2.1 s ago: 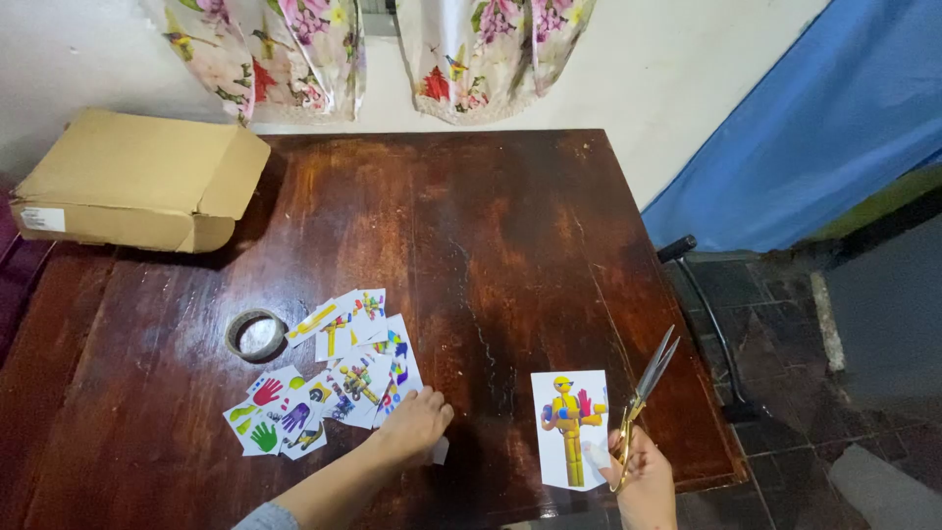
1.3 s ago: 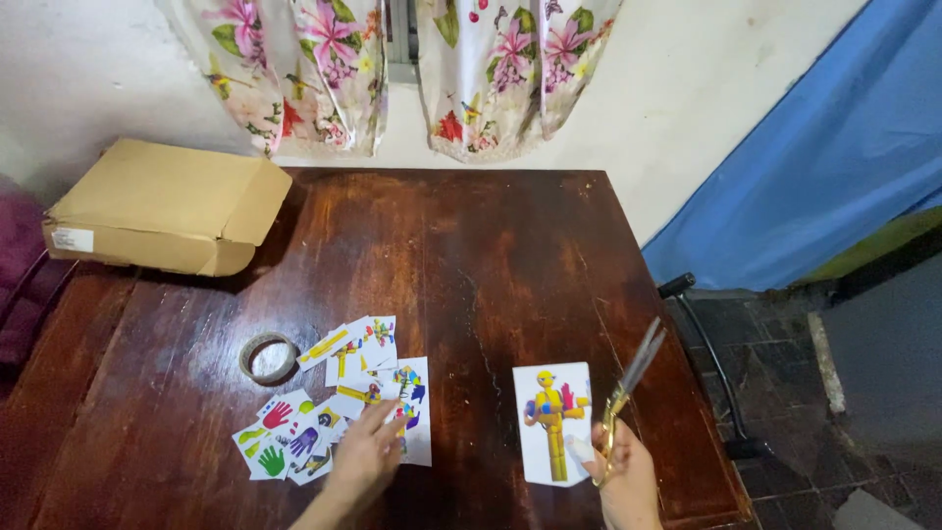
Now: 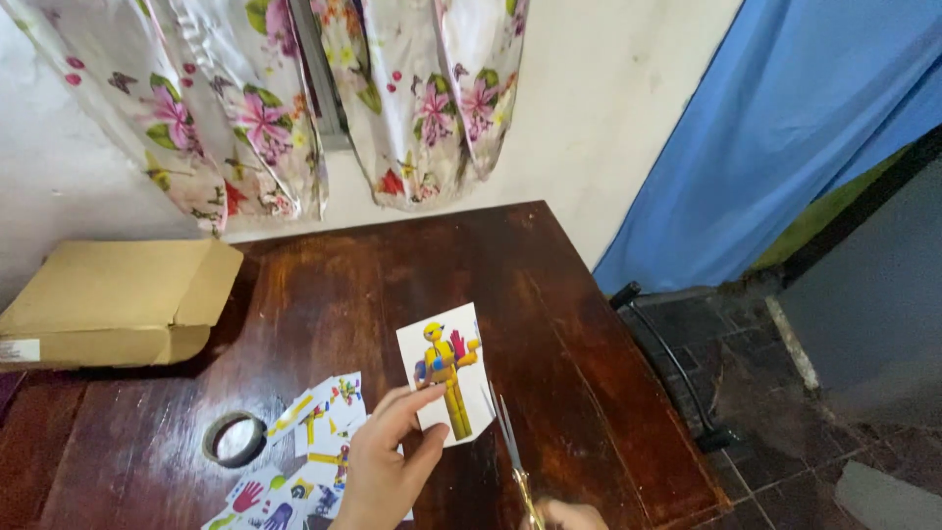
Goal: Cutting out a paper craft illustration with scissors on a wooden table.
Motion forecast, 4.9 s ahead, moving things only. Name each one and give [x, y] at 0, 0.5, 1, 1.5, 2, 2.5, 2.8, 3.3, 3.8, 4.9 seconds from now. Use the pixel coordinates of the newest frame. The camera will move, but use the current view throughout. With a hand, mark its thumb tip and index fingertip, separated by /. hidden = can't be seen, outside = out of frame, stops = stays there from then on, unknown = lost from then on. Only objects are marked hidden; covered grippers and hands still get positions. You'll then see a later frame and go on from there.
gold-handled scissors: [520, 474] [502, 480] [497, 485] [501, 486] [502, 485] [504, 484] [500, 485] [498, 486] [497, 493] [512, 502]
paper with yellow robot figure: [446, 374] [438, 377] [453, 392] [452, 391] [452, 393] [452, 393] [450, 393] [444, 396] [437, 405] [469, 439]
left hand: [442, 432]/[438, 391] [439, 434]/[431, 385] [450, 451]/[444, 395] [451, 449]/[444, 396] [452, 451]/[443, 396] [455, 455]/[444, 398] [452, 455]/[441, 399] [448, 459]/[435, 403] [430, 447]/[415, 397] [455, 483]/[446, 434]
right hand: outside/[532, 529] outside outside outside outside outside outside outside outside outside

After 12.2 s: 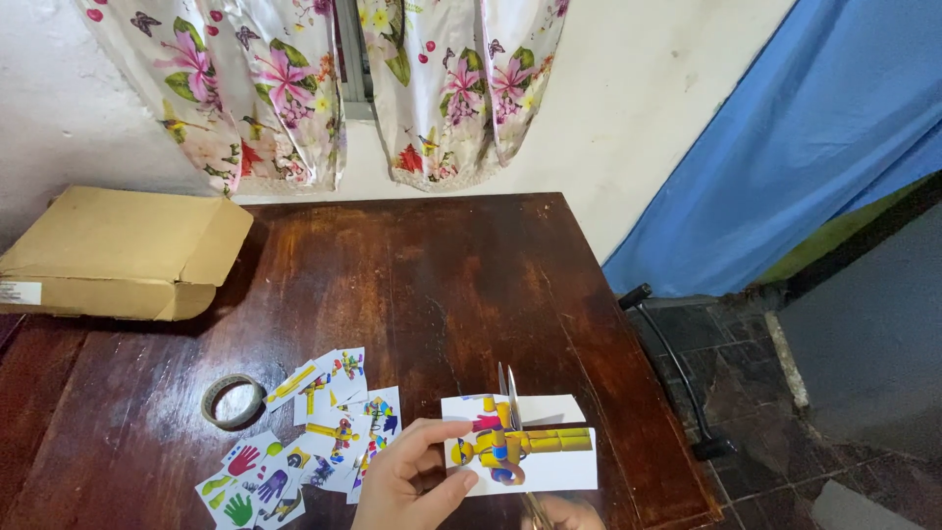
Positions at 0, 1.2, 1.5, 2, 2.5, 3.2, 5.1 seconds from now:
gold-handled scissors: hidden [503, 465] [507, 465] [507, 467] [500, 472] [499, 475] [528, 429]
paper with yellow robot figure: [511, 445] [468, 447] [473, 448] [470, 449] [453, 451] [452, 453] [496, 447]
left hand: [469, 477]/[471, 427] [438, 448]/[445, 411] [443, 456]/[450, 416] [440, 455]/[444, 418] [425, 442]/[426, 405] [423, 453]/[431, 414] [467, 476]/[466, 439]

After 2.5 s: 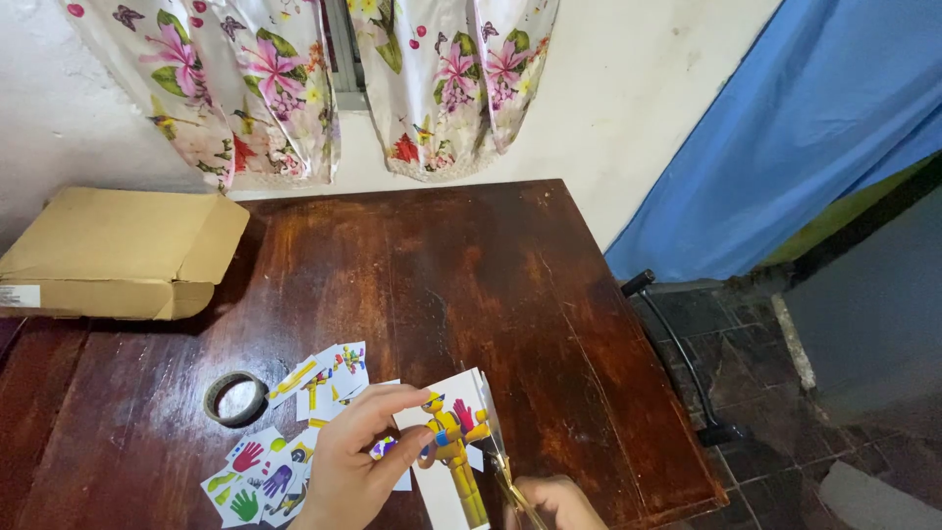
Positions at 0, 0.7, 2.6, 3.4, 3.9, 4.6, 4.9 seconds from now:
gold-handled scissors: [502, 462] [501, 465] [529, 418] [523, 447] [524, 444] [526, 439] [550, 424]
paper with yellow robot figure: [452, 446] [451, 447] [496, 440] [437, 407] stops
left hand: [423, 437]/[423, 400] [422, 448]/[428, 409] [467, 470]/[465, 433] [413, 439]/[412, 404] stops
right hand: [505, 525]/[518, 528] [509, 516]/[507, 522] [540, 485]/[524, 471] [521, 503]/[524, 500] [523, 507]/[526, 501] [522, 513]/[537, 508] [548, 457]/[540, 474]

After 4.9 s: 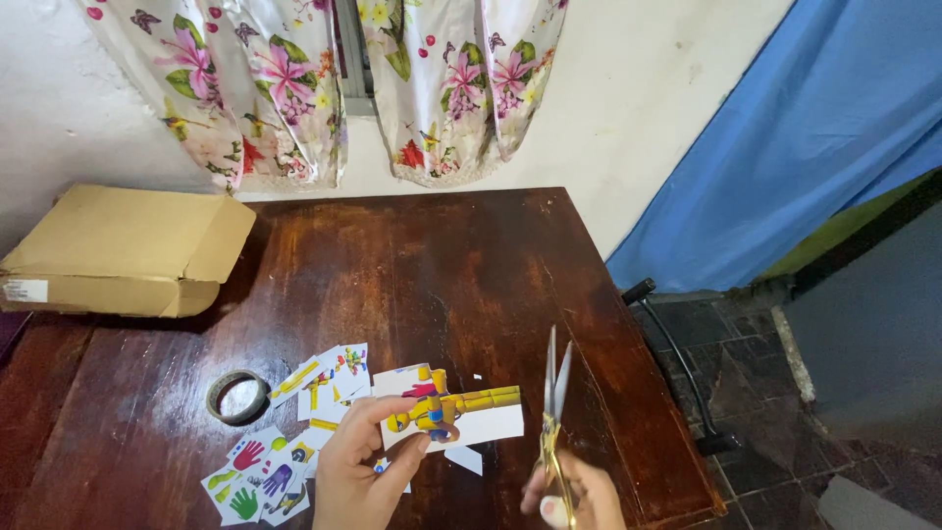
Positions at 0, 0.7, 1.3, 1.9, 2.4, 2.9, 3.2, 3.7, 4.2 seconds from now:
gold-handled scissors: [551, 430] [484, 455] [483, 451] [488, 451] [491, 456] [489, 456] [484, 461] [479, 466] [490, 468]
paper with yellow robot figure: [440, 409] [433, 374] [442, 392] [453, 395] [461, 401] [465, 400] [459, 403] [455, 409] [469, 420]
left hand: [421, 441]/[414, 404] [416, 415]/[395, 380] [433, 429]/[412, 399] [435, 441]/[416, 409] [432, 441]/[415, 405] [422, 432]/[409, 395] [415, 424]/[404, 387] [411, 430]/[408, 392] [426, 449]/[430, 402]
right hand: [548, 463]/[540, 480] [501, 489]/[499, 500] [484, 504]/[491, 506] [489, 505]/[498, 508] [489, 507]/[495, 512] [492, 503]/[498, 509] [487, 523]/[506, 524] [489, 523]/[511, 529] [494, 520]/[508, 524]

